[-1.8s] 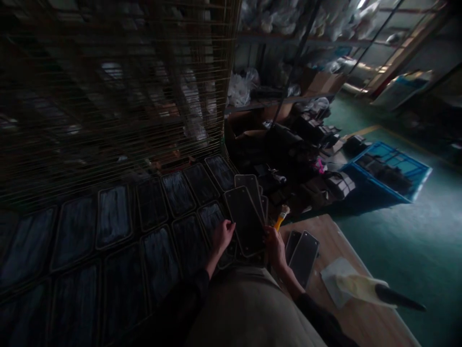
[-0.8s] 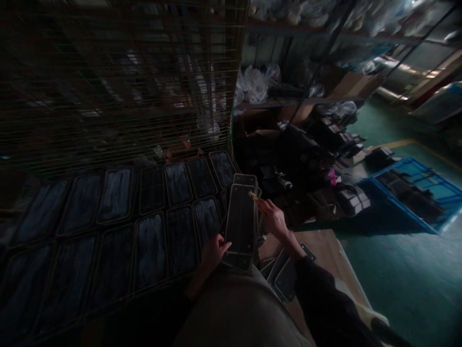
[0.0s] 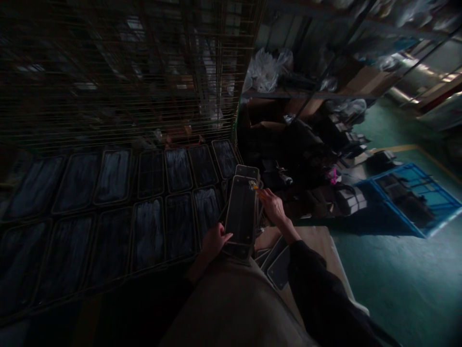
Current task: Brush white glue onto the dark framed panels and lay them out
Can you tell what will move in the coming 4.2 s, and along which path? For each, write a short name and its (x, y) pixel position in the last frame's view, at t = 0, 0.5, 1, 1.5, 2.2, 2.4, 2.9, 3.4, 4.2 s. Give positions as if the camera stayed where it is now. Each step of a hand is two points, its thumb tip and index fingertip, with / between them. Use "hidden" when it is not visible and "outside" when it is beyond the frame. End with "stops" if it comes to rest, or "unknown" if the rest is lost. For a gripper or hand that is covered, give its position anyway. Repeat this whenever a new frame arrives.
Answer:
yellow-handled glue brush: (258, 191) (257, 219) (251, 244) (255, 196) (251, 197) (247, 183) (242, 218) (246, 224) (245, 207)
right hand: (259, 197)/(256, 192) (260, 225)/(255, 220) (259, 248)/(252, 245) (261, 197)/(256, 195) (257, 201)/(251, 198) (250, 188)/(245, 184) (249, 223)/(242, 219) (256, 224)/(251, 225) (254, 205)/(250, 206)

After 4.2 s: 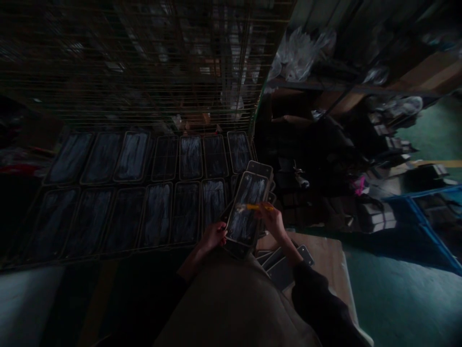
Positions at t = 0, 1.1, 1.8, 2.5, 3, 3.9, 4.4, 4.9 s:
yellow-handled glue brush: (252, 207) (264, 199) (266, 225) (258, 224) (278, 201) (281, 222) stops
dark framed panel: (247, 208) (248, 207) (250, 208) (251, 208) (251, 209) (215, 177) (156, 140) (155, 149)
left hand: (228, 232)/(228, 229) (232, 229)/(229, 227) (233, 231)/(230, 228) (235, 231)/(231, 229) (236, 231)/(231, 228) (192, 187)/(192, 182) (138, 148)/(137, 146) (147, 167)/(143, 171)
right hand: (261, 207)/(258, 206) (268, 205)/(265, 202) (273, 231)/(270, 227) (266, 227)/(261, 226) (284, 213)/(280, 208) (260, 230)/(263, 222) stops

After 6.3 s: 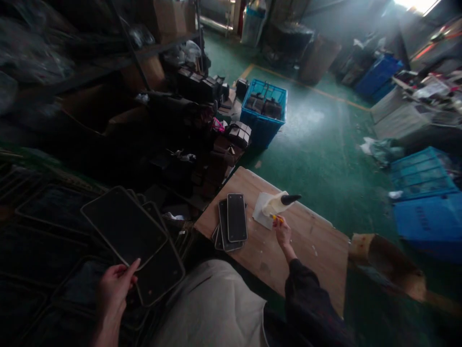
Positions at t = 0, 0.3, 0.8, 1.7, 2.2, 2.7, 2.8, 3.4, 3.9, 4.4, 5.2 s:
yellow-handled glue brush: (276, 219) (273, 212) (273, 210) (276, 215) (276, 218) (270, 216) (256, 206) (123, 206) (120, 219) (119, 218) (113, 217)
dark framed panel: (123, 227) (126, 226) (132, 227) (142, 233) (142, 235) (142, 232) (141, 233) (137, 239) (134, 240) stops
left hand: (142, 259)/(130, 267) (133, 261)/(123, 265) (138, 258)/(131, 257) (148, 269)/(140, 267) (145, 271)/(137, 270) (141, 275)/(135, 280) (139, 276)/(134, 283) (137, 278)/(135, 285) (132, 280)/(133, 285) stops
right hand: (279, 218)/(276, 216) (273, 212)/(272, 211) (272, 211)/(271, 210) (281, 211)/(277, 212) (282, 213)/(279, 214) (273, 212)/(271, 213) (263, 207)/(260, 207) (130, 208)/(127, 205) (127, 218)/(123, 215) (128, 223)/(124, 221) (117, 216)/(120, 214)

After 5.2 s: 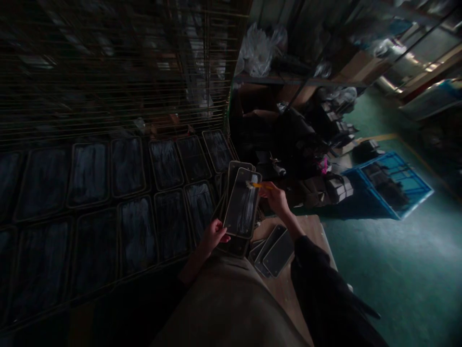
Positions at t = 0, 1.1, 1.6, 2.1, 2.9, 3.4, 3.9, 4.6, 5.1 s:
yellow-handled glue brush: (258, 185) (240, 208) (253, 214) (248, 213) (269, 194) (270, 183) (275, 211) (274, 206) (268, 207)
dark framed panel: (243, 202) (241, 201) (243, 202) (243, 203) (246, 203) (249, 204) (249, 204) (255, 177) (159, 154)
left hand: (230, 227)/(223, 228) (229, 227)/(222, 227) (228, 228)/(223, 227) (227, 228)/(223, 228) (230, 228)/(224, 227) (232, 228)/(226, 228) (231, 229)/(225, 227) (230, 183)/(234, 172) (159, 176)/(156, 171)
right hand: (264, 188)/(260, 186) (246, 215)/(239, 211) (262, 214)/(256, 212) (257, 220)/(251, 216) (276, 199)/(271, 195) (271, 189)/(265, 184) (284, 214)/(277, 210) (276, 224)/(274, 214) unknown

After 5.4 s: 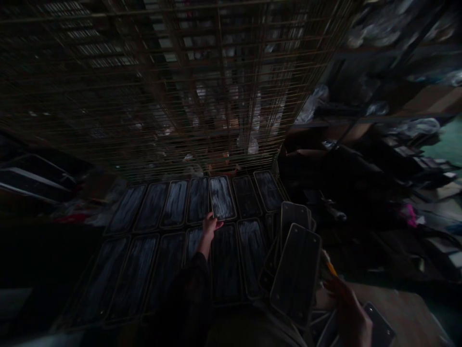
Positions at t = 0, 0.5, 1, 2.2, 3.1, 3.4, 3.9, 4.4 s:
yellow-handled glue brush: (333, 266) (324, 266) (325, 258) (309, 251) (294, 278) (291, 304) (324, 303) (321, 268)
dark framed panel: (310, 280) (305, 275) (304, 278) (301, 272) (299, 268) (302, 267) (302, 269) (305, 269)
left hand: (220, 218)/(216, 214) (232, 242)/(231, 241) (281, 302)/(274, 307) (282, 296)/(275, 302) (279, 295)/(274, 301) (279, 296)/(275, 302) (279, 298)/(275, 305) (281, 297)/(278, 305)

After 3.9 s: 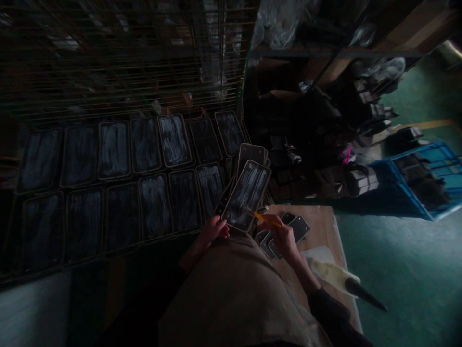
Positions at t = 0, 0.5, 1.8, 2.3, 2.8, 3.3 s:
yellow-handled glue brush: (260, 217) (263, 194) (266, 213) (268, 174) (260, 226) (271, 222)
right hand: (269, 224)/(263, 219) (270, 203)/(265, 199) (276, 206)/(270, 209) (274, 180)/(270, 176) (273, 232)/(265, 229) (281, 224)/(274, 221)

